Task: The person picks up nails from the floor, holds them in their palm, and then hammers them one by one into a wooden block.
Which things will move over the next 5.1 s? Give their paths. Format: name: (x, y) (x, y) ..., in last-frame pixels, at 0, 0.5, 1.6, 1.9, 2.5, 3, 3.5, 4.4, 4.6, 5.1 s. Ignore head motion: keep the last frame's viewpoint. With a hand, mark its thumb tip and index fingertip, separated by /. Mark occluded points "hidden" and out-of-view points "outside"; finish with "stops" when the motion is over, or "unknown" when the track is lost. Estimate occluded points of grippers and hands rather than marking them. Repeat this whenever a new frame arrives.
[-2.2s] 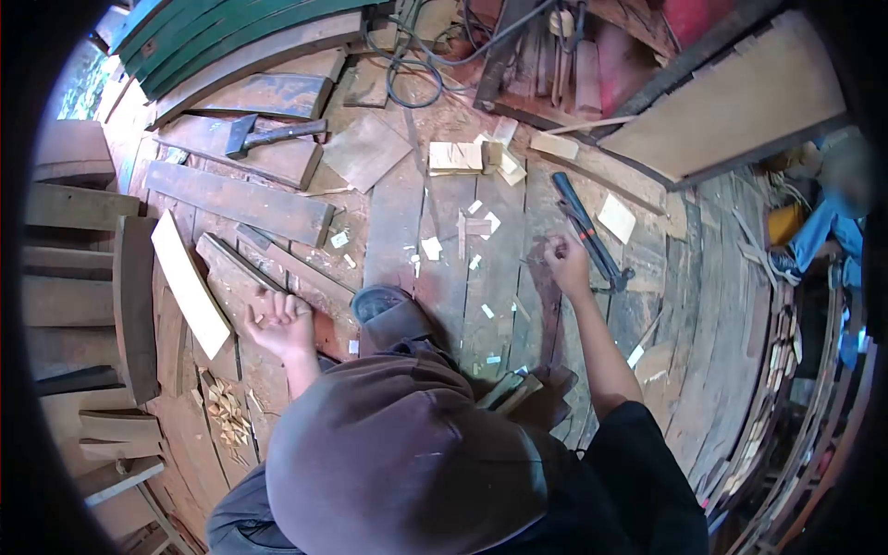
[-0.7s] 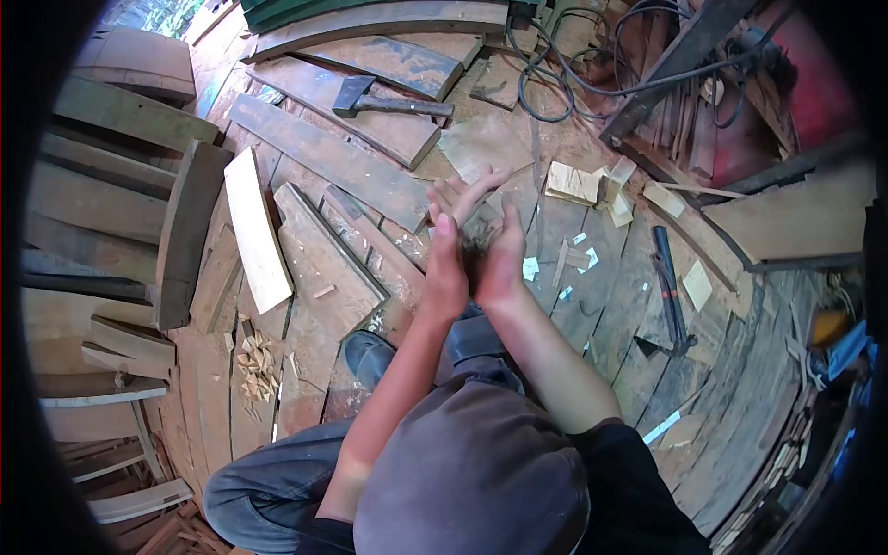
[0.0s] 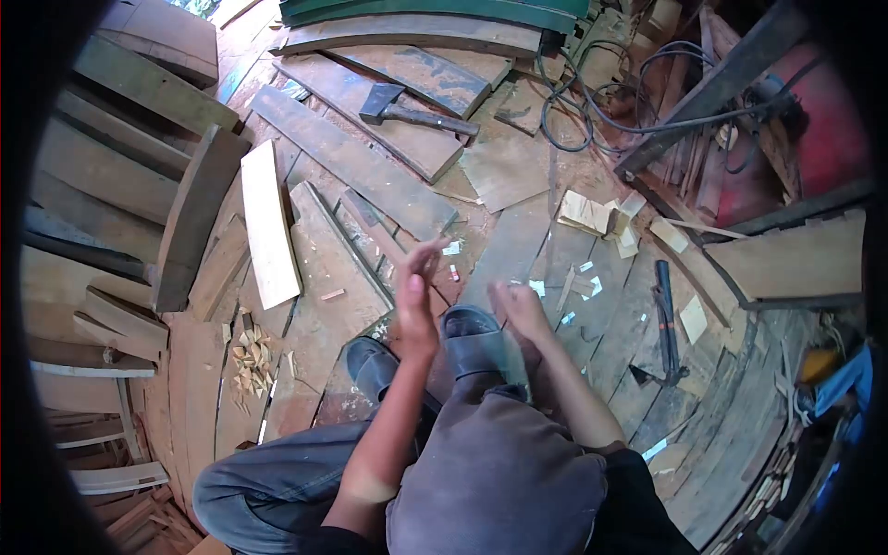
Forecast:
bunch of bent rusty nails: (460, 265) (424, 264) (441, 269) (422, 273) (409, 281) (388, 280) (383, 281) (387, 283) (390, 284) (382, 284)
left hand: (414, 277)/(431, 240) (405, 263)/(421, 258) (431, 264)/(441, 267) (412, 261)/(419, 255) (399, 271)/(408, 262) (376, 270)/(384, 260) (368, 268)/(375, 258) (373, 272)/(380, 262) (377, 272)/(383, 262) (369, 271)/(375, 261)
right hand: (494, 298)/(499, 316) (659, 272)/(666, 286) (794, 128)/(794, 132) (737, 232)/(726, 227) (552, 390)/(553, 386) (555, 383)/(558, 377) (573, 326)/(578, 322) (574, 409)/(566, 402) (574, 407)/(569, 403) (594, 377)/(595, 371)

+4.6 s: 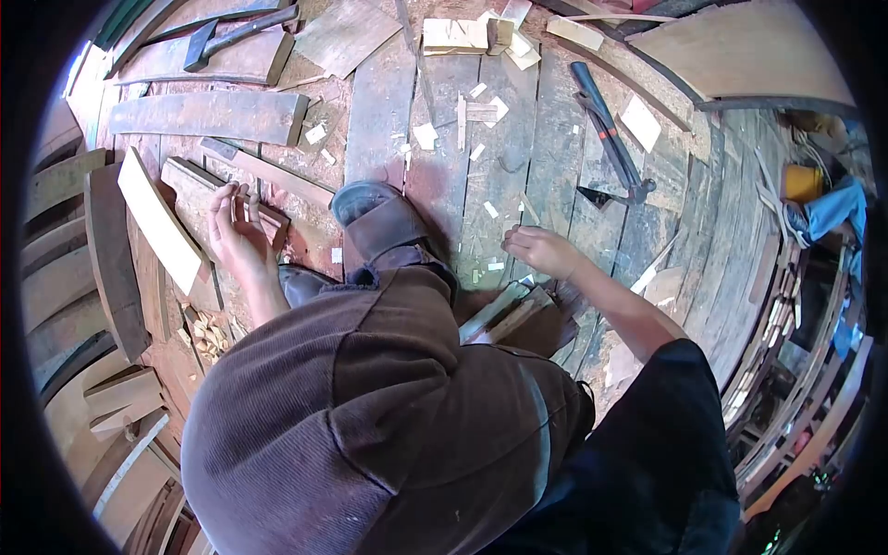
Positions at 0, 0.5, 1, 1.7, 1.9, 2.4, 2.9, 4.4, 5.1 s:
bunch of bent rusty nails: (241, 205) (236, 210) (240, 208) (242, 208) (243, 209) (247, 211) (241, 211) (258, 194) (247, 199)
left hand: (222, 202)/(225, 189) (218, 206)/(220, 192) (218, 205)/(222, 191) (222, 204)/(225, 191) (224, 204)/(227, 192) (227, 205)/(230, 194) (221, 206)/(224, 193) (242, 193)/(246, 184) (230, 194)/(234, 184)
right hand: (522, 254)/(515, 251) (531, 211)/(530, 204) (557, 163)/(559, 160) (544, 163)/(550, 156) (502, 166)/(509, 161) (489, 163)/(490, 155) (490, 158)/(493, 152) unknown

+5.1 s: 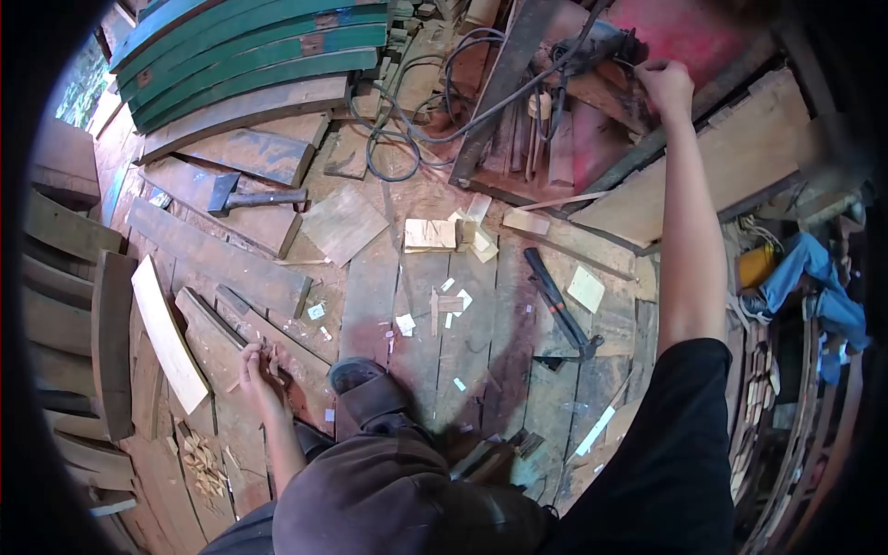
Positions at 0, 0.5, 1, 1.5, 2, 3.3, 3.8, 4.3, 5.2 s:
bunch of bent rusty nails: (266, 361) (268, 362) (271, 361) (268, 360) (259, 362) (260, 363) (254, 363) (257, 362) (293, 368)
left hand: (252, 352)/(256, 346) (253, 354)/(257, 348) (258, 355)/(262, 350) (254, 354)/(258, 348) (243, 356)/(248, 350) (247, 357)/(249, 350) (241, 356)/(243, 350) (243, 356)/(245, 351) (269, 346)/(275, 338)
right hand: (633, 65)/(638, 68) (666, 52)/(658, 48) (646, 85)/(644, 82) (644, 90)/(643, 89) (643, 90)/(644, 91) (642, 90)/(641, 91) (640, 89)/(642, 93) (642, 87)/(642, 87) (601, 134)/(597, 141)

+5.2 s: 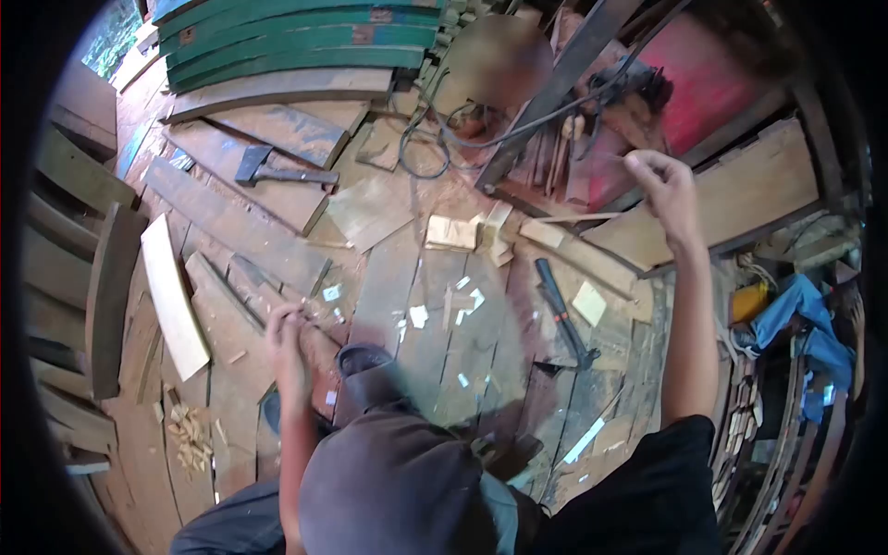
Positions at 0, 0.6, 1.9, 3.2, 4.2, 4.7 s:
bunch of bent rusty nails: (305, 343) (331, 349) (308, 357) (219, 318) (233, 337) (233, 337)
few long rusty nails: hidden hidden (485, 347) (479, 345) (233, 336) (233, 320)
left hand: (294, 316)/(300, 309) (326, 317)/(349, 321) (298, 326)/(304, 335) (210, 324)/(209, 309) (203, 327)/(206, 312) (232, 366)/(222, 356)
right hand: (631, 160)/(626, 166) (355, 330)/(348, 315) (495, 357)/(493, 346) (475, 343)/(482, 343) (236, 339)/(240, 333) (235, 325)/(238, 321)

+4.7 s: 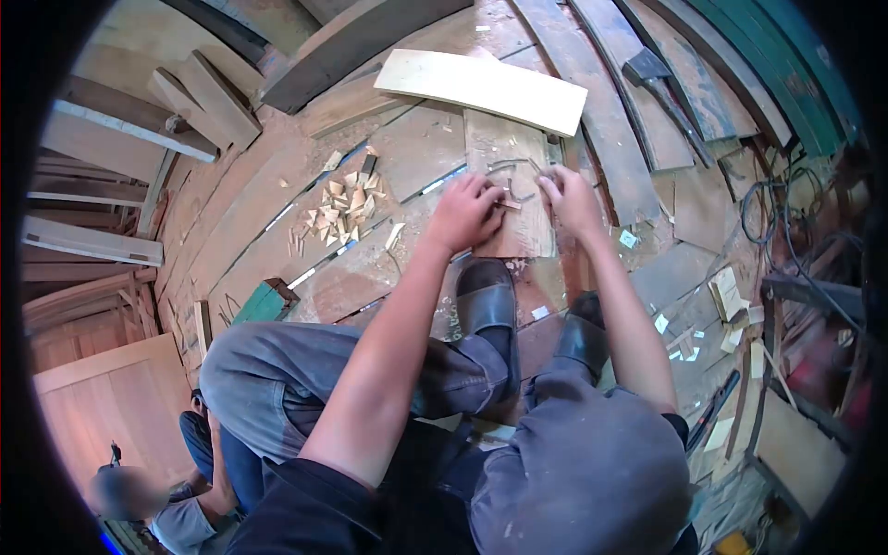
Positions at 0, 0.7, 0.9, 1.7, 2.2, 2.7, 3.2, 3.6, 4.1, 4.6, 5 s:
few long rusty nails: (541, 173) (593, 177) (529, 214) (684, 481) (629, 446) (645, 425) (633, 428) (624, 422) (708, 423) hidden hidden
left hand: (499, 208)/(500, 192) (457, 203)/(459, 178) (494, 203)/(507, 178) (516, 235)/(526, 221) (513, 230)/(523, 212) (503, 225)/(514, 208) (512, 224)/(519, 211) (512, 225)/(519, 212) (536, 217)/(542, 204) (515, 224)/(529, 214) (494, 216)/(508, 203)
right hand: (542, 180)/(543, 178) (602, 180)/(595, 177) (543, 217)/(539, 211) (684, 481)/(687, 477) (624, 449)/(627, 445) (638, 431)/(637, 433) (623, 434)/(628, 440) (616, 426)/(618, 427) (708, 417)/(707, 416) unknown

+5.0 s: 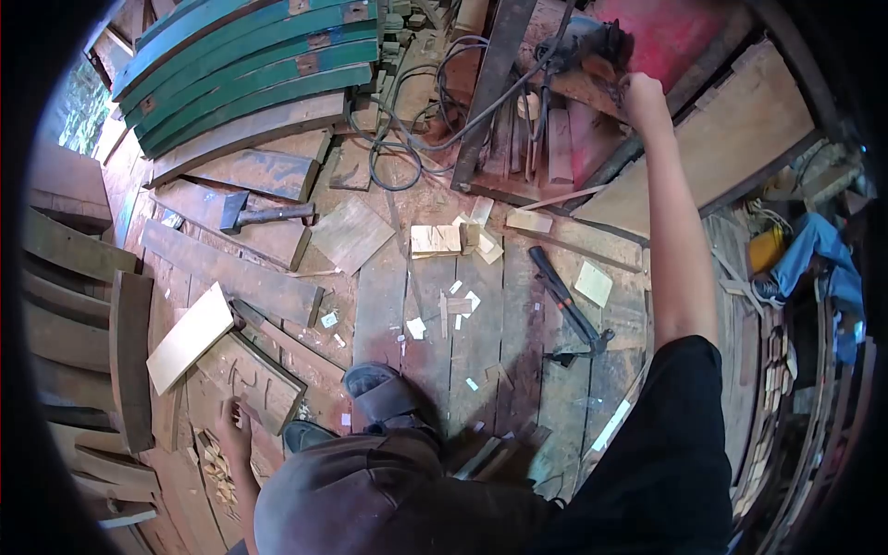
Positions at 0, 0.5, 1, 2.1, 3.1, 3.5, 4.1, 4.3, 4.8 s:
left hand: (242, 413)/(238, 400) (245, 414)/(241, 401) (245, 414)/(241, 402) (247, 413)/(242, 402) (246, 412)/(242, 403) (246, 412)/(243, 402) (245, 414)/(240, 403) (244, 415)/(239, 404) (243, 387)/(239, 375)
right hand: (629, 87)/(626, 83) (627, 85)/(626, 82) (648, 64)/(635, 56) (620, 86)/(623, 78) (626, 53)/(614, 53) (621, 77)/(625, 73) (618, 77)/(630, 72) (617, 69)/(631, 62) (654, 77)/(646, 86)

